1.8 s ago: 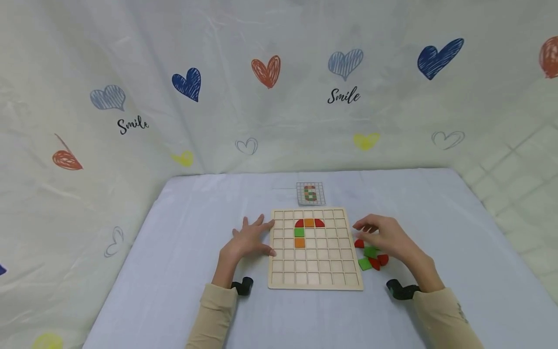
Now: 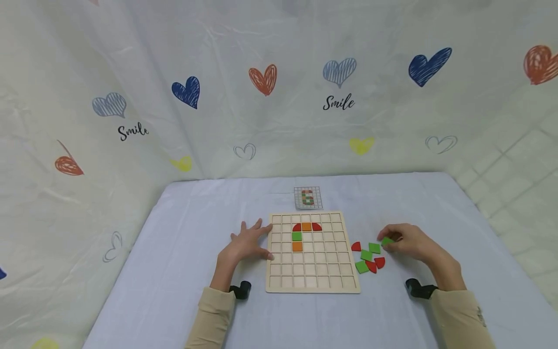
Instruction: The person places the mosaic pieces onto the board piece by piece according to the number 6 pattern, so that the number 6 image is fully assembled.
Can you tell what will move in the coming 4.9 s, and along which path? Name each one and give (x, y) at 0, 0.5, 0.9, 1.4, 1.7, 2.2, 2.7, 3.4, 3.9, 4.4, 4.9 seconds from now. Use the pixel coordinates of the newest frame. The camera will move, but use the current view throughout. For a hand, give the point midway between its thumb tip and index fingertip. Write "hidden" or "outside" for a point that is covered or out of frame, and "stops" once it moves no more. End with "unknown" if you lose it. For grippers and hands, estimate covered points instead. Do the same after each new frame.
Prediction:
green square tile: (386, 241) (378, 237) (366, 235) (346, 235) (338, 234) (326, 239) (313, 244) (307, 244) stops
right hand: (390, 245) (382, 241) (372, 236) (356, 236) (347, 236) (333, 240) (321, 244) (315, 247) (318, 244) (335, 243) (356, 243)

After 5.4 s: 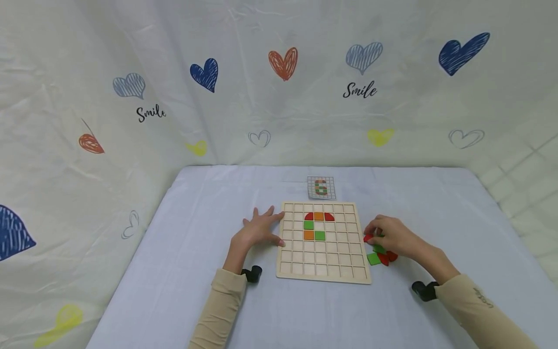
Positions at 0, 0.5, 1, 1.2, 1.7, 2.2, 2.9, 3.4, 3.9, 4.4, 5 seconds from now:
red quarter-circle tile: (369, 238) (368, 237) (367, 234) (366, 232) (355, 231) (344, 232) (330, 236) stops
right hand: (374, 241) (374, 241) (372, 237) (370, 237) (360, 235) (348, 231) (335, 233) (337, 234) (344, 233) (364, 237) (389, 240)

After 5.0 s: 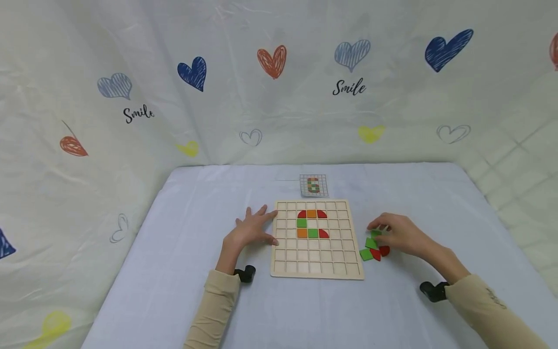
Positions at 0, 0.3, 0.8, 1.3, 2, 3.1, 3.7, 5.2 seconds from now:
green square tile: (377, 235) (376, 235) (376, 235) (377, 231) (368, 230) (343, 239) (329, 243) (324, 244)
right hand: (380, 236) (383, 236) (381, 237) (379, 234) (374, 233) (348, 242) (335, 245) (343, 244)

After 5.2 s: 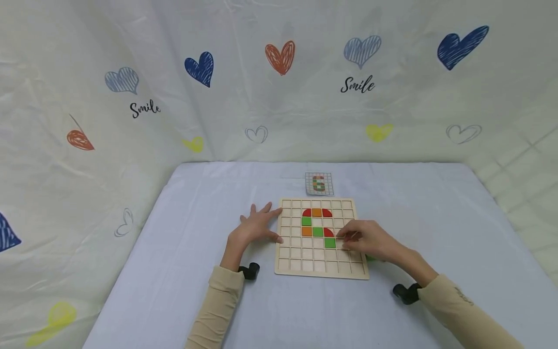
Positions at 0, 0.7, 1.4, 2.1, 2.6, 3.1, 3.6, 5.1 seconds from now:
red quarter-circle tile: hidden hidden (390, 250) (390, 248) (389, 244) (376, 245) (360, 247) (330, 253)
right hand: (349, 243) (371, 246) (396, 251) (396, 253) (393, 250) (380, 249) (363, 252) (339, 257)

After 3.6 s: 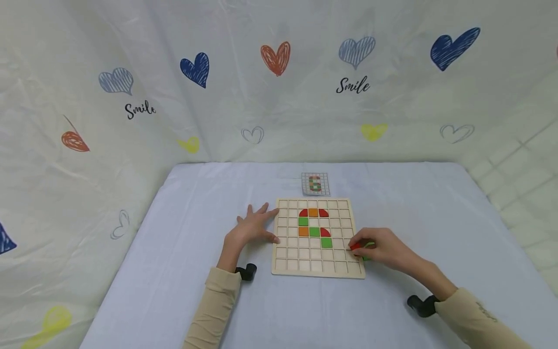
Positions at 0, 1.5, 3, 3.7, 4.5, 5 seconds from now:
red quarter-circle tile: (357, 246) (327, 253) stops
green square tile: hidden hidden (367, 254) (366, 254) (363, 250) (350, 250)
right hand: (359, 251) (335, 256) (371, 256) (372, 256) (369, 254) (358, 252)

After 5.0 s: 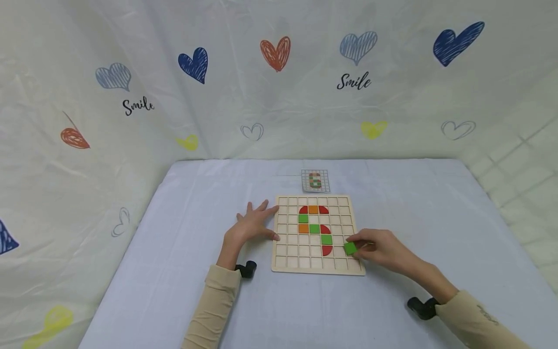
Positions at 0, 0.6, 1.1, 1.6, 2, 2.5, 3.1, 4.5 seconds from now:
green square tile: (350, 248) (334, 248) (323, 250) (317, 250) stops
right hand: (358, 250) (343, 251) (331, 253) (325, 251) (324, 252) (326, 251) (343, 248) (381, 248)

